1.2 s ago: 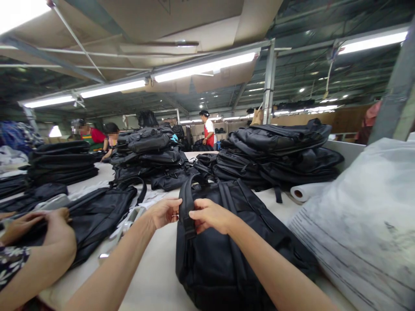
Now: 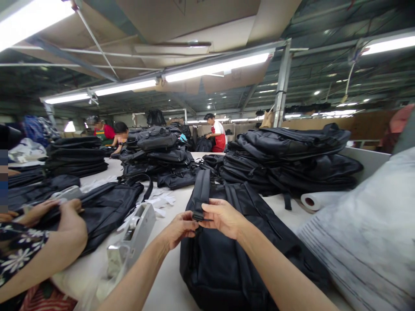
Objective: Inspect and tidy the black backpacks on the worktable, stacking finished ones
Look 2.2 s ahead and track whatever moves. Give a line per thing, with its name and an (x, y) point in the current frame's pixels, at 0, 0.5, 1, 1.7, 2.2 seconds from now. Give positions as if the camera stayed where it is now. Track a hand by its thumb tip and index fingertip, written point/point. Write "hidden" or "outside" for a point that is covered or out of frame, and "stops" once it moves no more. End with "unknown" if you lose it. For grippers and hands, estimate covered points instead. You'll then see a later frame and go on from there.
left hand: (199, 227)/(197, 221) (201, 229)/(200, 223) (199, 231)/(199, 224) (200, 227)/(201, 222) (199, 227)/(201, 230)
right hand: (199, 206)/(199, 206) (201, 221)/(196, 213) (200, 238)/(207, 224) (196, 214)/(203, 225) (196, 215)/(203, 219)

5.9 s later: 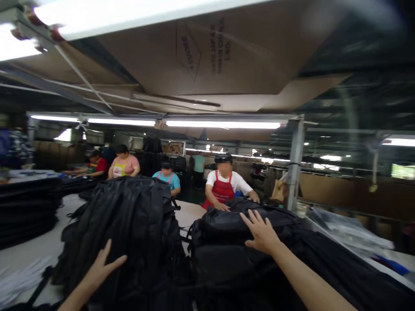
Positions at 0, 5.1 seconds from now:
black backpack: (230, 230) outside
right hand: (250, 241)/(241, 214) outside

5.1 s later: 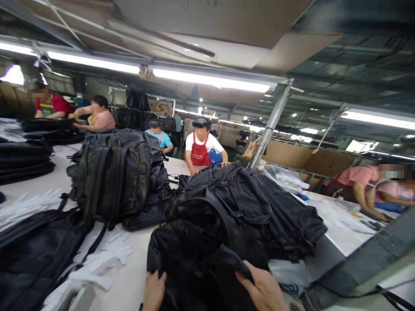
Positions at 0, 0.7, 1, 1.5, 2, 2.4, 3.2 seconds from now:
black backpack: (198, 263) outside (194, 303) (191, 306) outside outside outside
left hand: (163, 273)/(165, 270) (171, 229)/(166, 217) (179, 294)/(176, 274) outside outside outside outside
right hand: (239, 273)/(236, 270) outside outside outside outside outside outside

